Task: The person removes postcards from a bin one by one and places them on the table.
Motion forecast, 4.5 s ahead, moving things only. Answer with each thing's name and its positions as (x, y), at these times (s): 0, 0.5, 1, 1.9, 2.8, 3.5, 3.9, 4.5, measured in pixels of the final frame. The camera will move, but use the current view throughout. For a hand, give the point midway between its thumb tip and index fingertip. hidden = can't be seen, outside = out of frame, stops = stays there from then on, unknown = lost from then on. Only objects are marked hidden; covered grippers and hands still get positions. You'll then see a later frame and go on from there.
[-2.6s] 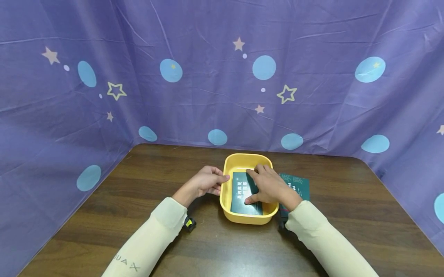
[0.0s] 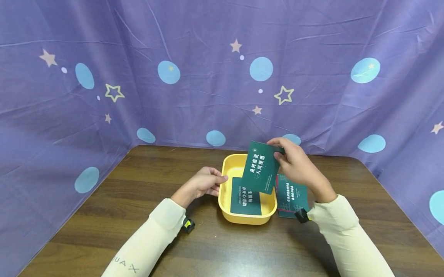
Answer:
green postcard with white text and small star: (262, 167) (282, 155) (295, 157) (294, 178) (292, 189) stops
right hand: (266, 148) (290, 138) (305, 138) (299, 160) (286, 177) (285, 181) (285, 182) (282, 172)

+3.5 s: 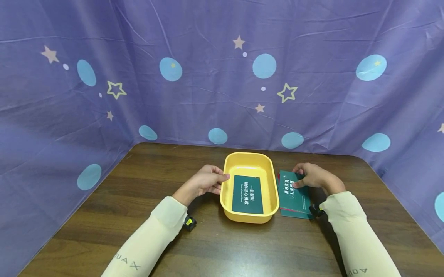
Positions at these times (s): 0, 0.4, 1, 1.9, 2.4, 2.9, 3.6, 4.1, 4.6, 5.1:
right hand: (288, 180) (288, 181) (284, 171) (260, 158) (247, 167) (240, 175) (239, 188) (238, 190) stops

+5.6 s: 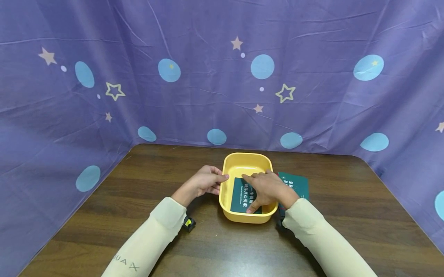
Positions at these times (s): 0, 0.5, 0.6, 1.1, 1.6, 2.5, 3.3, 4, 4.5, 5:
green postcard with bold white text: (247, 195) (247, 195) (247, 195) (246, 193) (247, 190) (255, 174) (289, 154) (299, 166) (297, 181) (295, 185)
right hand: (239, 193) (238, 194) (238, 193) (239, 185) (240, 174) (256, 151) (297, 133) (303, 146) (295, 160) (286, 170)

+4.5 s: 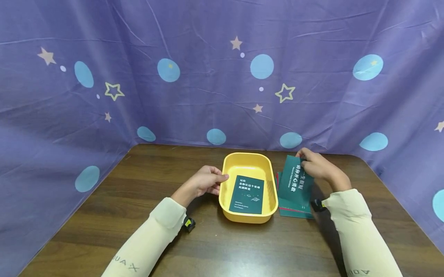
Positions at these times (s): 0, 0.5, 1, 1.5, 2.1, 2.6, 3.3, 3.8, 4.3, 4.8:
right hand: (295, 160) (286, 170) (284, 175) (284, 177) (284, 177) (283, 176) stops

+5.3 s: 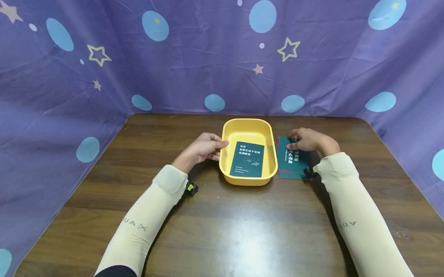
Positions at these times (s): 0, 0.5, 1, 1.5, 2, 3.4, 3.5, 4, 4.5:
green postcard with bold white text: (293, 156) (293, 156) (293, 156) (299, 150) stops
right hand: (282, 142) (282, 142) (282, 141) (274, 123) (251, 129) (239, 156) stops

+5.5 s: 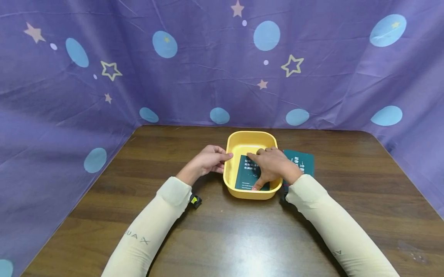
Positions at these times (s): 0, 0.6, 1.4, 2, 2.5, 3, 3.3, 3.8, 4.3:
green postcard with text and planet drawing: (253, 172) (253, 172) (253, 173) (252, 170) (254, 160) (269, 144) (284, 140) (300, 142) (301, 155)
right hand: (244, 171) (245, 173) (245, 171) (243, 164) (251, 139) (271, 121) (287, 117) (304, 120) (299, 132)

